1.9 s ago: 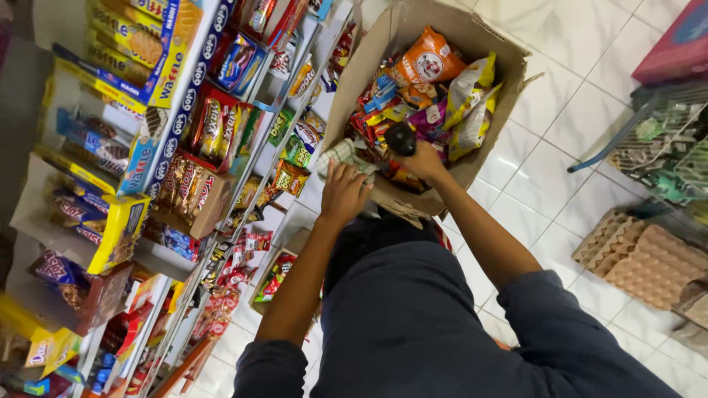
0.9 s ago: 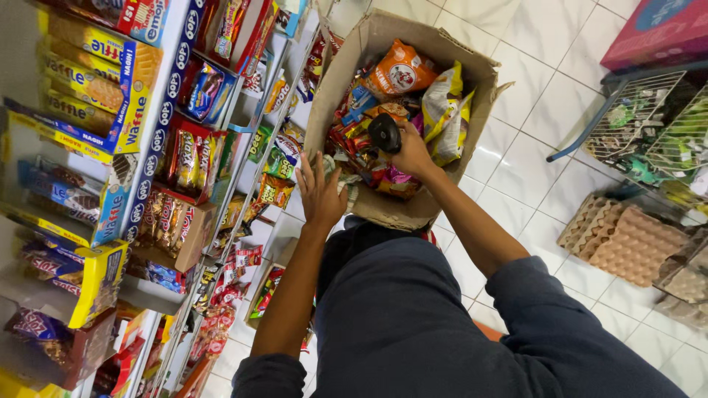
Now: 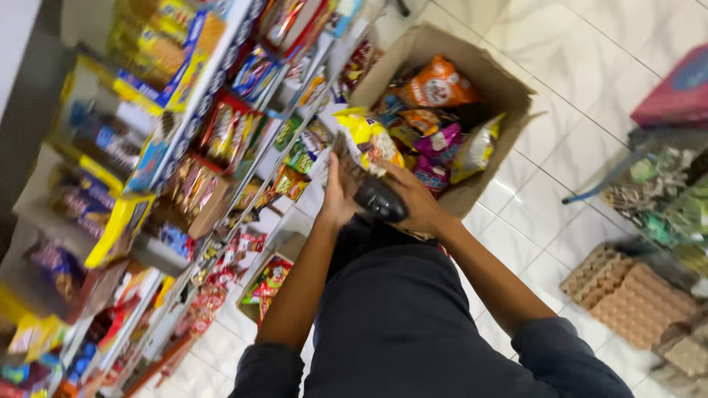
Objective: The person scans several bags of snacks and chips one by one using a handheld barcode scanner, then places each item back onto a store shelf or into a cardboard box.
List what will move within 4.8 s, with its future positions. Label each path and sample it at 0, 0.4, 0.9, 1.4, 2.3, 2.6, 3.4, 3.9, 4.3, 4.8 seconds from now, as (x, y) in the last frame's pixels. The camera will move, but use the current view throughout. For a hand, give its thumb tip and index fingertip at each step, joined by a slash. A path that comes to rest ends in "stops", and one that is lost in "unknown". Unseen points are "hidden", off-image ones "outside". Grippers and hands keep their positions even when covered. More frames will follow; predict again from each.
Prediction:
black handheld barcode scanner: (381, 200) (387, 205) (380, 166) (352, 178) (272, 285) (284, 258) (225, 266) (156, 210) outside hidden
yellow Garuda Kacang Atom peanut bag: (368, 140) (339, 161) (310, 189) (263, 219) (233, 253) (211, 265) (143, 288) (39, 295) hidden hidden
left hand: (340, 158)/(361, 148) (341, 164)/(345, 156) (299, 185)/(315, 179) (258, 220)/(272, 209) (259, 253)/(263, 236) (243, 258)/(243, 244) (203, 283)/(183, 266) (89, 340)/(47, 329) outside unknown
right hand: (383, 217)/(376, 187) (383, 220)/(378, 186) (365, 191)/(365, 169) (336, 200)/(338, 182) (275, 288)/(260, 275) (286, 279)/(295, 265) (219, 293)/(220, 272) (157, 244)/(136, 209) outside unknown

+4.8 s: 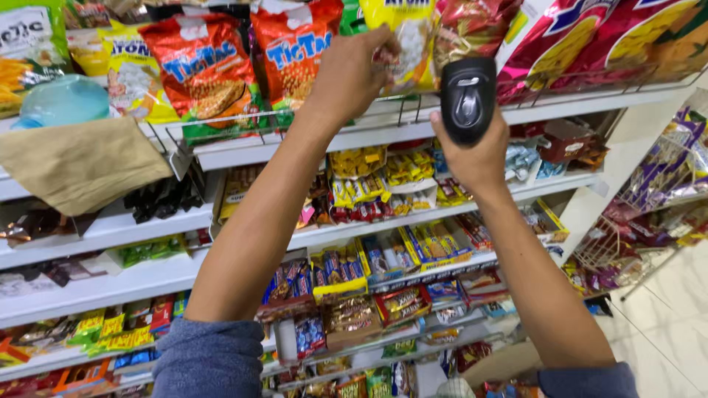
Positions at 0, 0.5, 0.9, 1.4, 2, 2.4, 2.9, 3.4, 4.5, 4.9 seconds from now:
black handheld barcode scanner: (468, 102) (481, 101) (448, 97) (350, 117) (135, 130) (131, 128) (129, 127) (125, 131) (344, 221) (457, 350)
yellow Garuda Kacang Atom peanut bag: (400, 35) (409, 20) (366, 33) (231, 60) (15, 53) (109, 81) (100, 82) (118, 82) hidden hidden
left hand: (389, 77)/(392, 53) (394, 72)/(397, 44) (352, 94)/(351, 66) (239, 124)/(226, 101) (25, 106)/(19, 86) (92, 112)/(94, 106) (97, 115)/(90, 102) (114, 104)/(113, 100) (290, 224)/(293, 207) (416, 335)/(428, 325)
right hand: (433, 116)/(457, 100) (446, 114)/(461, 102) (413, 117)/(423, 102) (323, 145)/(328, 127) (115, 162)/(126, 138) (110, 160)/(127, 140) (110, 159)/(125, 134) (105, 160)/(119, 132) (320, 232)/(324, 207) (439, 345)/(446, 336)

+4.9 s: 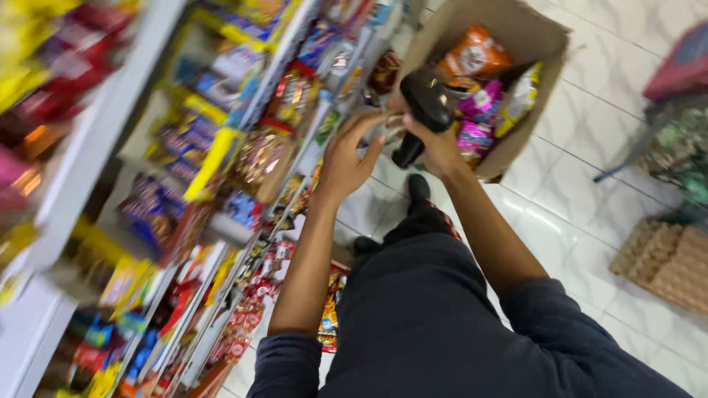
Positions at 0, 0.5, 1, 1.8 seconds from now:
black handheld barcode scanner: (425, 106) (474, 112) (463, 109) (476, 78)
left hand: (379, 139)/(384, 116) (434, 153)/(434, 138) (434, 146)/(433, 130) (422, 124)/(422, 96)
right hand: (405, 119)/(404, 100) (462, 121)/(461, 120) (449, 123)/(452, 128) (464, 93)/(473, 82)

